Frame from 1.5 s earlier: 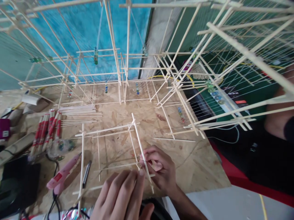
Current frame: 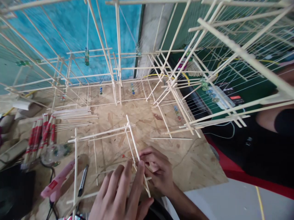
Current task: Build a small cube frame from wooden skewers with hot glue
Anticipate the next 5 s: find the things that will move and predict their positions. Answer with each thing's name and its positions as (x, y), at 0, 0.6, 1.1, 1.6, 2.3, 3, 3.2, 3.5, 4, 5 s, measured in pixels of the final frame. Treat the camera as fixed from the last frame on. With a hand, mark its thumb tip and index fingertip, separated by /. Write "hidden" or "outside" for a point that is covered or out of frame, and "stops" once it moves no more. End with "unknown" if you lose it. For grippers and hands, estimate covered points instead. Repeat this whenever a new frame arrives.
left hand: (146, 191)/(142, 166) (144, 193)/(141, 167) (148, 194)/(146, 164) (146, 193)/(144, 162) (144, 191)/(146, 166) (148, 193)/(146, 161) (146, 193)/(147, 162) (146, 191)/(147, 163) (142, 185)/(152, 159) (133, 170)/(151, 152)

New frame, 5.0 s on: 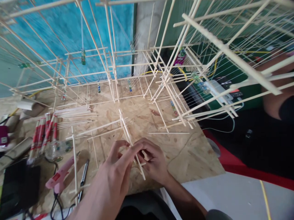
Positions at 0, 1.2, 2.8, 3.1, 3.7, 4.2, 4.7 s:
left hand: (128, 159)/(144, 142) (122, 184)/(130, 165) unknown
right hand: (131, 156)/(132, 155) (133, 147)/(144, 160) (118, 155)/(119, 150) (111, 157)/(115, 149) (111, 155)/(114, 149) (112, 159)/(116, 151) (113, 158)/(115, 153)

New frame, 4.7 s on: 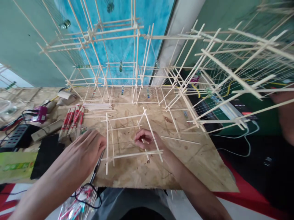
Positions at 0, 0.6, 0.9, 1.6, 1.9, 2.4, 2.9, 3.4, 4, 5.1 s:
small wooden skewer cube frame: (131, 138) (131, 148) (131, 155) (127, 163) (128, 163) (128, 162) (127, 158) (129, 157) (129, 152) (134, 152)
left hand: (104, 146)/(102, 154) (105, 158)/(101, 161) (103, 159)/(100, 160) (105, 154)/(107, 154) (105, 157)/(108, 150) (102, 160)/(104, 154) (102, 157)/(101, 158) (109, 162)/(106, 159) (110, 157)/(109, 154) (113, 160)/(111, 157)
right hand: (134, 143)/(135, 141) (135, 160)/(132, 149) (159, 149)/(156, 141) (105, 159)/(107, 160) (109, 154)/(111, 155) (109, 153)/(111, 156) (110, 155)/(108, 159) (143, 149)/(142, 147) (165, 157)/(160, 151) (152, 170)/(148, 166)

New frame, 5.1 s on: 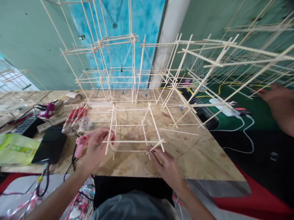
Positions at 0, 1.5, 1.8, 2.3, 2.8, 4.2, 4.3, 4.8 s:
right hand: (151, 153)/(147, 149) (151, 153)/(147, 152) (151, 153)/(147, 151) (151, 153)/(148, 152) (151, 153)/(148, 152) (151, 153)/(147, 151) (151, 153)/(147, 151) (171, 142)/(169, 135)

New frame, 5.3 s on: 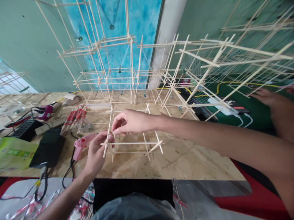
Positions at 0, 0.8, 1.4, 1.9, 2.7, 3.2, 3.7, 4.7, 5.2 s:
pink hot glue gun: (83, 142) (83, 142) (83, 142) (83, 142) (83, 141) (69, 147) (75, 142) hidden hidden
left hand: (112, 138)/(112, 138) (112, 139)/(112, 139) (112, 142)/(112, 140) (91, 160)/(90, 163) (87, 147)/(83, 150) (81, 153)/(75, 163) (82, 150)/(72, 166) unknown
right hand: (113, 135)/(113, 135) (109, 137)/(109, 136) stops

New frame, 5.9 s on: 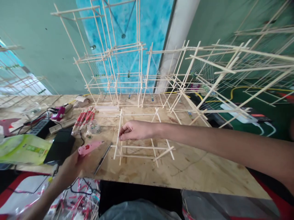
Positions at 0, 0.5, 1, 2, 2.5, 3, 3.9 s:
left hand: (90, 154)/(87, 153) (83, 165)/(76, 157) (114, 149)/(115, 138) (72, 177)/(77, 176) (108, 150)/(108, 159) (115, 156)/(113, 164) (113, 193)/(114, 192)

